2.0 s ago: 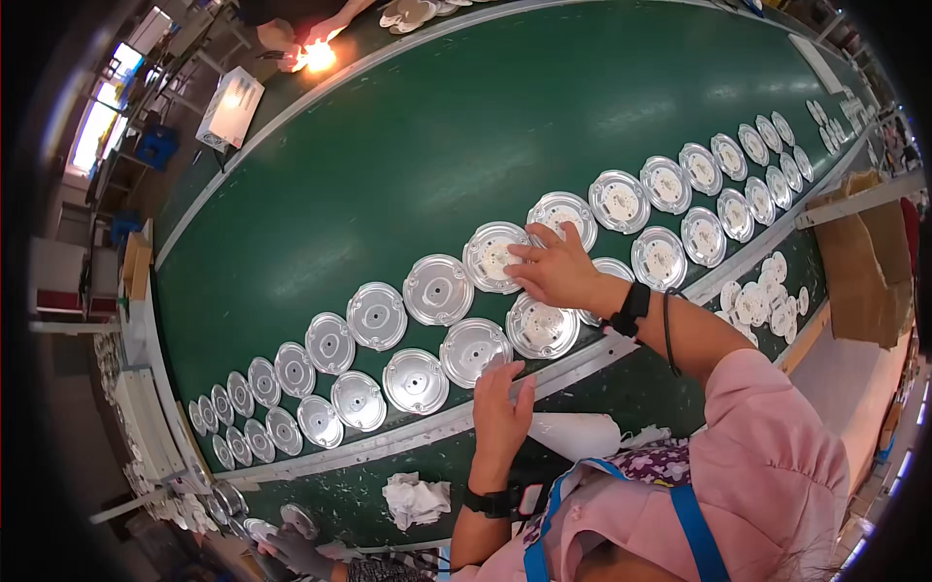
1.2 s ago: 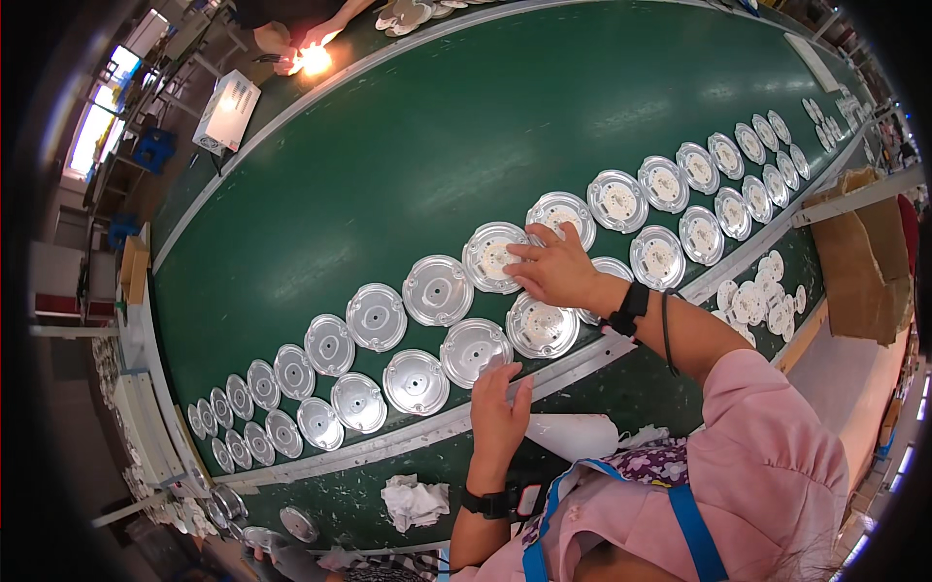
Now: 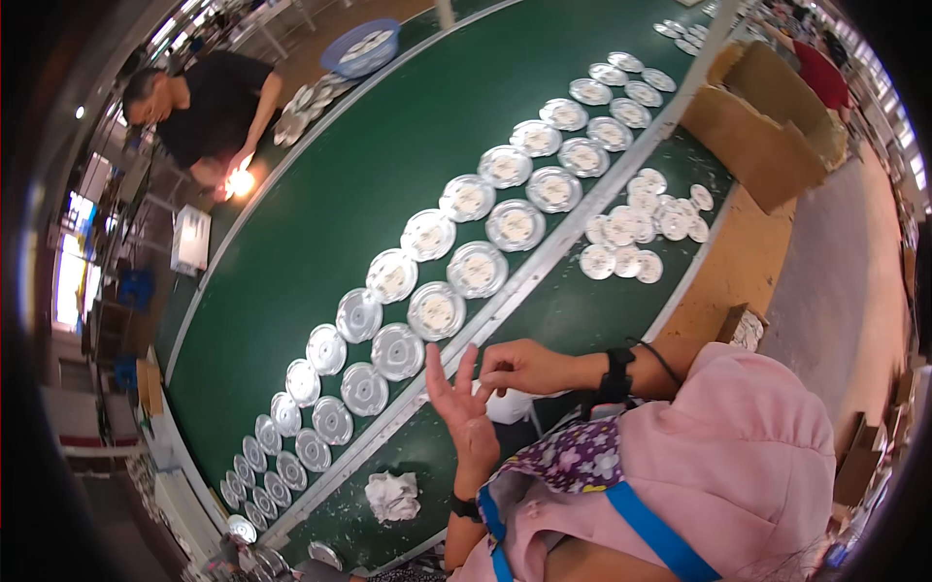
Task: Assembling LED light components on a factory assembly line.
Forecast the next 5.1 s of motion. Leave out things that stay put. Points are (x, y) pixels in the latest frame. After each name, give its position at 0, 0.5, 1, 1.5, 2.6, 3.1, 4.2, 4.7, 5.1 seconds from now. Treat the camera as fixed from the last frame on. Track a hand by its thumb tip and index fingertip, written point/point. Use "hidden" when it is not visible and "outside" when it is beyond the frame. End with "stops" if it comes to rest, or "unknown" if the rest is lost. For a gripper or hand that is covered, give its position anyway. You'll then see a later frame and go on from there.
bunch of white round LED boards: (600, 259) (600, 259) (611, 234) (565, 284) (495, 482) (477, 470) (475, 463) (474, 475) (468, 475)
left hand: (473, 418)/(427, 352) (581, 322)/(549, 304) (632, 272)/(588, 231) (569, 303)/(543, 276) (489, 474)/(492, 452) (471, 461)/(483, 451) (465, 460)/(467, 445) (472, 462)/(483, 451) (458, 473)/(470, 462)
right hand: (485, 381)/(491, 382) (643, 262)/(644, 243) (652, 242)/(652, 210) (615, 277)/(598, 241) (619, 276)/(602, 239) (633, 286)/(618, 256) (598, 383)/(596, 383) (619, 396)/(616, 394) (605, 406)/(595, 401)

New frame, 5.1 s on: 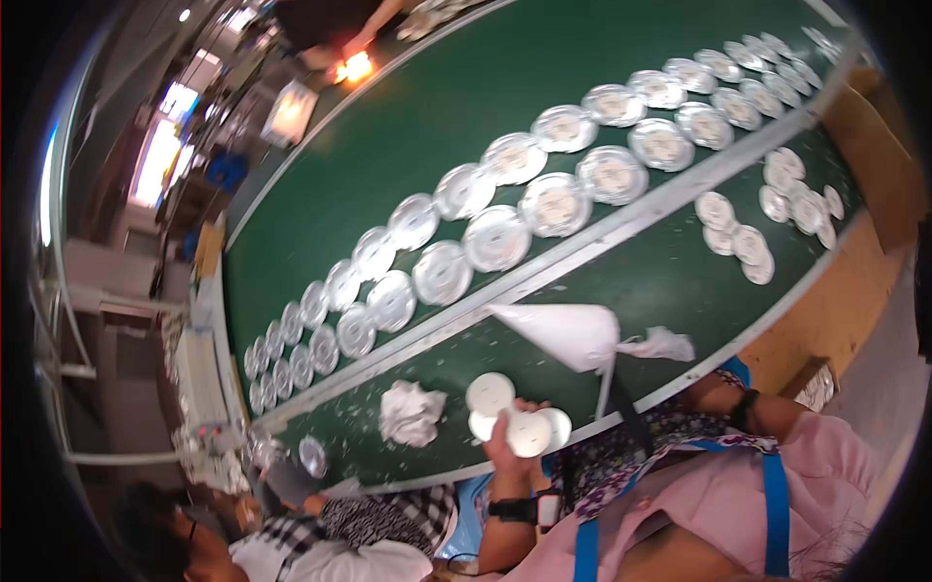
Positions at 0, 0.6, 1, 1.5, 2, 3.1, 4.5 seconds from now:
bunch of white round LED boards: (514, 416) (505, 425) (490, 444) (487, 451) (498, 444) (504, 419) (526, 428)
left hand: (503, 411)/(521, 402) (490, 419)/(507, 415) (474, 438)/(495, 436) (471, 444)/(492, 444) (485, 432)/(501, 436) (489, 412)/(507, 405) (482, 430)/(515, 400)
right hand: (679, 397)/(671, 388) (504, 398)/(515, 388) (485, 422)/(495, 419) (495, 414)/(502, 411) (537, 411)/(540, 406) (650, 350)/(646, 342) (735, 269)/(749, 232)

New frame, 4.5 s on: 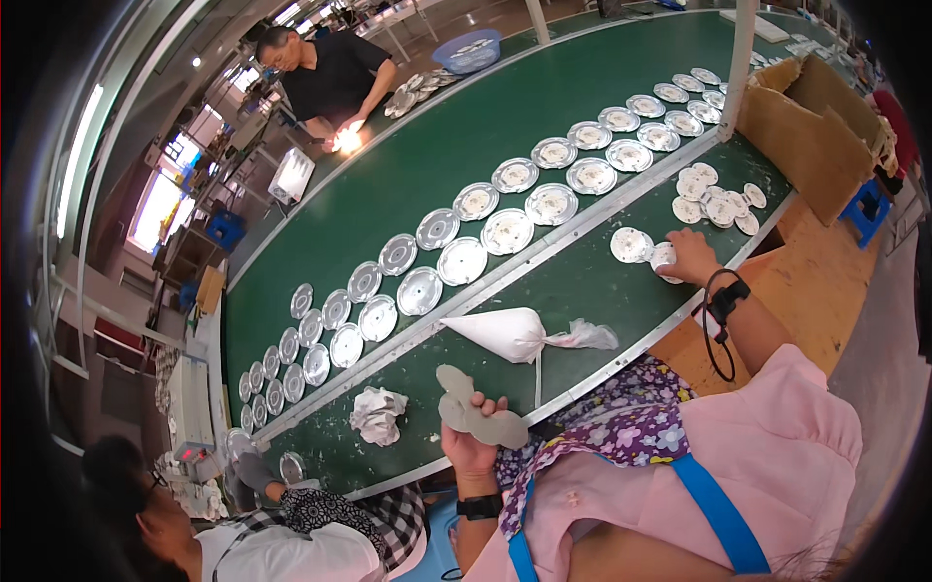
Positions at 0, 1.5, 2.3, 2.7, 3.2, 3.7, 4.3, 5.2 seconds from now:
bunch of white round LED boards: (478, 412) (438, 358) (413, 360) (420, 369) stops
white round LED board: (666, 259) (469, 301) (469, 254) stops
left hand: (440, 413)/(466, 386) (427, 343)/(435, 332) (390, 353)/(402, 342) (402, 360)/(410, 350) stops
right hand: (661, 271)/(671, 238) (477, 303)/(488, 306) (476, 261)/(486, 256) (479, 261)/(483, 246) (489, 291)/(476, 270) stops

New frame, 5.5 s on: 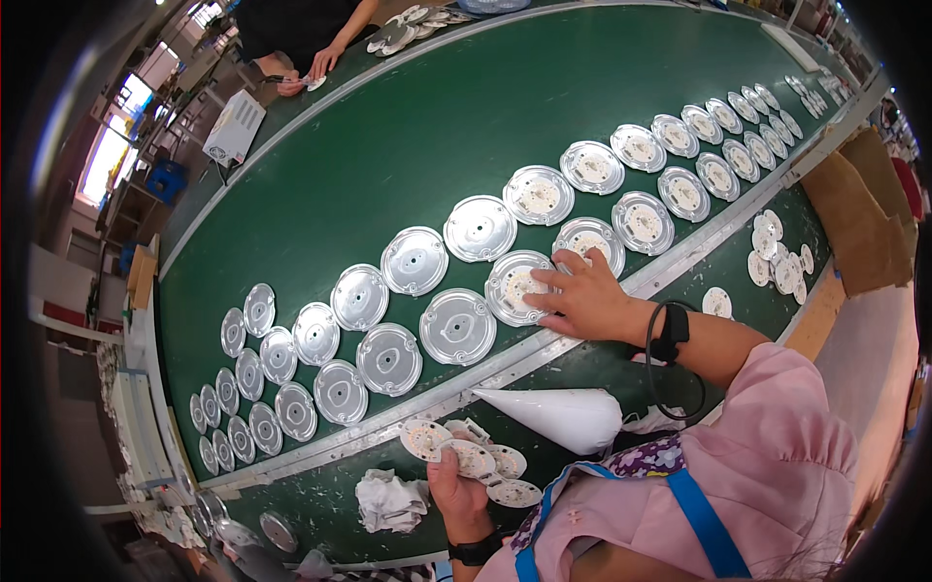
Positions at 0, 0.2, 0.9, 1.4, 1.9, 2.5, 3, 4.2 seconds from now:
bunch of white round LED boards: (470, 458) (469, 461) (469, 461) (467, 458) (464, 457) (488, 430) (477, 431) (475, 442)
white round LED board: hidden hidden hidden hidden hidden (483, 401) (495, 402) (480, 228)
left hand: (444, 452)/(444, 430) (444, 453)/(442, 429) (441, 456)/(446, 433) (440, 453)/(441, 427) (439, 452)/(442, 430) (474, 430)/(477, 402) (471, 430)/(475, 405) (461, 432)/(460, 411)
right hand: (549, 321)/(534, 300) (548, 319)/(534, 300) (549, 316)/(533, 300) (550, 315)/(535, 301) (550, 313)/(536, 301) (517, 417)/(516, 407) (517, 393)/(508, 378) (502, 266)/(491, 241)

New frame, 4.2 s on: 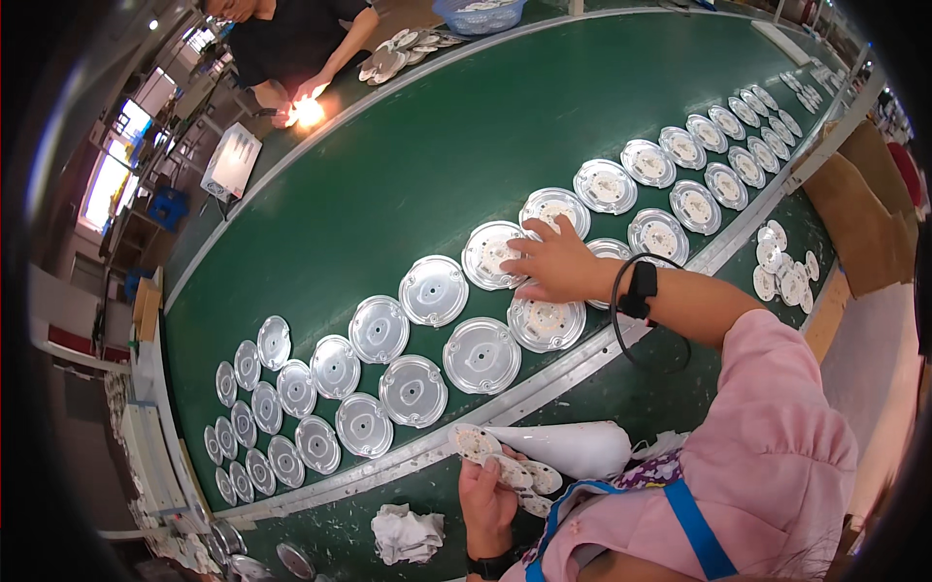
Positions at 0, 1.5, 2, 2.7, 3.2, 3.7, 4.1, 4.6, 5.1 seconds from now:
bunch of white round LED boards: (505, 469) (496, 472) (493, 475) (513, 470) (503, 494) (498, 504) (460, 500) (472, 495) (476, 495)
white round LED board: hidden hidden (463, 452) (489, 440) (489, 386) (506, 430) (447, 292) (438, 289) (438, 288)
left hand: (491, 460)/(488, 439) (483, 465)/(479, 444) (478, 468)/(475, 448) (504, 459)/(492, 433) (478, 478)/(474, 462) (488, 492)/(479, 481) (443, 485)/(435, 478) (457, 481)/(450, 473) (461, 482)/(454, 474)
right hand: (521, 292)/(509, 267) (517, 297)/(508, 273) (521, 292)/(509, 272) (481, 424)/(478, 411) (482, 377)/(479, 373) (491, 426)/(491, 431) (456, 284)/(463, 280) (458, 315)/(452, 291) (465, 313)/(453, 299)

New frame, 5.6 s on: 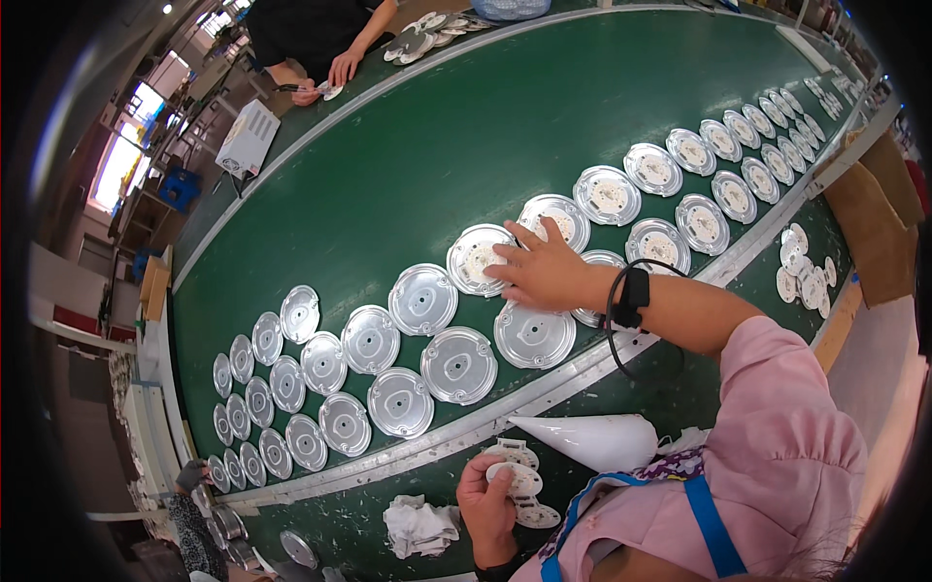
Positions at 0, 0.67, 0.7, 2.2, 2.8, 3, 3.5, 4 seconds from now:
bunch of white round LED boards: (518, 480) (515, 486) (514, 485) (509, 488) (506, 489) stops
left hand: (505, 468)/(497, 459) (502, 472)/(494, 463) (502, 472)/(494, 463) (497, 475)/(489, 466) (496, 476)/(488, 466) (494, 479)/(485, 470) stops

